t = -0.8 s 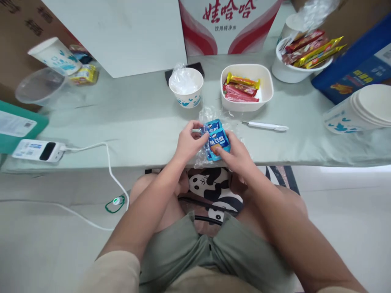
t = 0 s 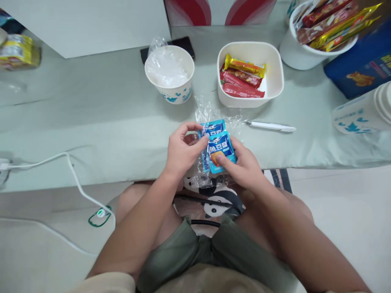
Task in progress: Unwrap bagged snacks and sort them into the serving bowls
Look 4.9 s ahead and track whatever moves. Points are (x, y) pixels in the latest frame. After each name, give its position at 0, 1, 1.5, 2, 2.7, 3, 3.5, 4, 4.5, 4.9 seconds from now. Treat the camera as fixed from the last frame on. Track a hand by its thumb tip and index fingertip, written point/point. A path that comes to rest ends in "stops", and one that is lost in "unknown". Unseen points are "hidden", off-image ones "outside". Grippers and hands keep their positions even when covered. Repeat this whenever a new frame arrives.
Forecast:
blue snack packets: (218, 146) (216, 140) (229, 134) (255, 66) (252, 72) stops
clear plastic wrap: (208, 144) (202, 145) (197, 151) (211, 161) (208, 163) (215, 151) (231, 149) (238, 158) (199, 170) (209, 147)
left hand: (210, 139)/(202, 131) (198, 133)/(189, 133) (176, 125)/(175, 126) (165, 125)/(165, 126) (165, 118)/(158, 121) (175, 118)/(167, 121) (180, 120)/(177, 118) (171, 122)/(172, 128) (189, 156)/(196, 132) (172, 128)/(188, 114)
right hand: (214, 155)/(213, 141) (217, 151)/(221, 134) (231, 138)/(235, 128) (280, 72)/(290, 67) (245, 138)/(249, 137) (266, 138)/(255, 125) (270, 136)/(272, 127) (295, 143)/(297, 149) (285, 139)/(277, 125) (220, 148)/(221, 143)

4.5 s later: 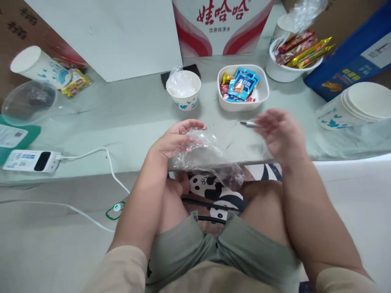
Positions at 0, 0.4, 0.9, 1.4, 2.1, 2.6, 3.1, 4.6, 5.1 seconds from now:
clear plastic wrap: (205, 155) (212, 136) (221, 147) (224, 147) (217, 132) (219, 138) (223, 139) hidden hidden
round white bowl of red and gold snack sticks: (293, 59) (293, 59) (293, 59) (293, 59) (293, 59) (293, 59) (293, 59) (293, 59) (289, 51)
left hand: (197, 142)/(202, 126) (186, 120)/(196, 114) (216, 131)/(212, 127) (201, 128)/(202, 130) (213, 135)/(208, 132) (201, 125)/(201, 132) (218, 139)/(214, 132) (165, 98)/(170, 102) (166, 100)/(164, 97)
right hand: (268, 127)/(263, 118) (220, 135)/(221, 134) (231, 136)/(234, 130) (241, 132)/(239, 134) (226, 133)/(229, 132) (242, 129)/(238, 135) (225, 138)/(226, 138) (244, 61)/(245, 52) (286, 56)/(281, 63)

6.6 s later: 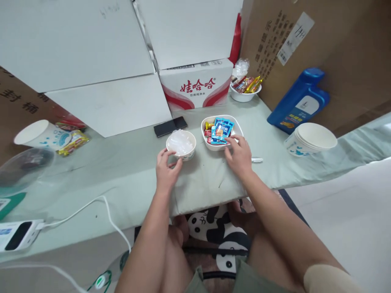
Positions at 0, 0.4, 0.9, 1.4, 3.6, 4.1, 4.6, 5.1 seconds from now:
paper cup stuffed with plastic wrap: (181, 145) (194, 150) (221, 128) (258, 105) stops
empty paper cup with blue print: (42, 137) (42, 137) (42, 137) (42, 137) (42, 137) (45, 142) (145, 156) (150, 156)
left hand: (181, 160)/(176, 155) (173, 161)/(166, 156) (170, 160)/(166, 154) (176, 154)/(173, 150) (133, 172)/(132, 182) (109, 180)/(107, 192) (101, 182)/(97, 194) (134, 163)/(134, 167)
right hand: (226, 149)/(222, 141) (208, 161)/(205, 154) (219, 145)/(221, 144) (251, 123)/(252, 119) unknown

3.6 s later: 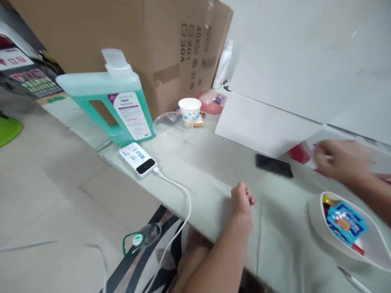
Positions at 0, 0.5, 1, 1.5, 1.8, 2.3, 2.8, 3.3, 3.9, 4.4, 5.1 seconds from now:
empty paper cup with blue print: (190, 110) (192, 109) (264, 178) (278, 187) (281, 184) stops
yellow wafer packets: (195, 122) (195, 122) (195, 122) (195, 122) (195, 122) (195, 122) (195, 122) (199, 127) (276, 247) (329, 248) (311, 256)
clear plastic wrap: hidden hidden (195, 118) (195, 118) (195, 118) (195, 118) (195, 118) (200, 127) (277, 247) (329, 248) (311, 256)
white utility knife: (356, 282) (356, 282) (356, 282) (356, 282) (356, 282) (356, 282) (356, 282) (356, 282) (356, 282) (356, 282) outside
left hand: (247, 184)/(242, 193) (222, 172)/(215, 181) (217, 170)/(210, 177) (257, 179)/(253, 182) (275, 191)/(272, 179) (261, 182)/(255, 172) (225, 175)/(218, 163) (220, 175)/(216, 162) (257, 197)/(245, 189) (363, 271)/(319, 228) (330, 274)/(308, 239)

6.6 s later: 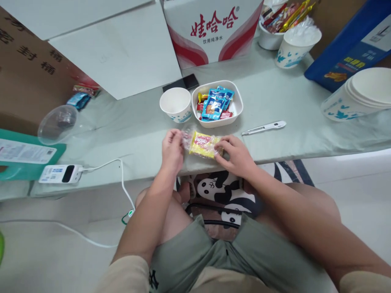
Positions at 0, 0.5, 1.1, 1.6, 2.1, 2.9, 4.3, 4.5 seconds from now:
yellow wafer packets: (203, 145) (206, 149) (205, 144) (210, 136) (211, 138) (205, 142) (209, 161) (220, 150)
clear plastic wrap: (199, 143) (197, 145) (201, 142) (206, 137) (209, 138) (190, 142) (184, 148) (184, 151)
left hand: (183, 133)/(181, 137) (184, 134)/(182, 137) (178, 131)/(177, 134) (179, 132)/(174, 129) (194, 140)/(189, 129) (172, 115)/(174, 124) (154, 124)/(151, 132) (148, 125)/(144, 132)
right hand: (217, 154)/(215, 151) (215, 145)/(206, 141) (234, 133)/(229, 136) (242, 134)/(239, 125) (243, 121)/(239, 123) (212, 150)/(200, 134) (222, 163)/(207, 152) (223, 158)/(219, 147)

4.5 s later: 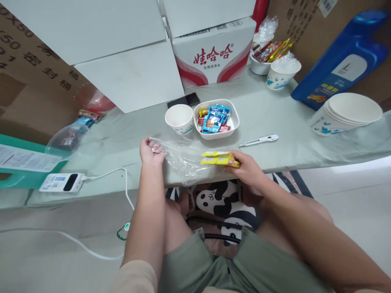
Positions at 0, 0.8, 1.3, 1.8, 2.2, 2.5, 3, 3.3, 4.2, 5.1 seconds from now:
yellow wafer packets: (220, 160) (229, 103) (216, 115) stops
clear plastic wrap: (186, 160) (194, 166) (191, 166) (192, 167) (194, 174) (185, 174) (215, 172) (212, 166) (212, 150) (217, 159)
left hand: (154, 136)/(150, 143) (158, 134)/(154, 140) (156, 134)/(153, 140) (172, 138)/(168, 144) (171, 150)/(167, 158) (164, 139)/(168, 147) (194, 145)/(191, 145) (189, 137)/(185, 138) (182, 145)/(182, 141) (179, 135)/(183, 146)
right hand: (223, 168)/(219, 157) (224, 118)/(230, 104) (222, 124)/(219, 118) (211, 162)/(214, 141) (214, 166)/(213, 148) (222, 157)/(228, 157) (242, 142)/(246, 131) (237, 147)/(235, 147) (241, 145)/(239, 135) (254, 141)/(251, 152)

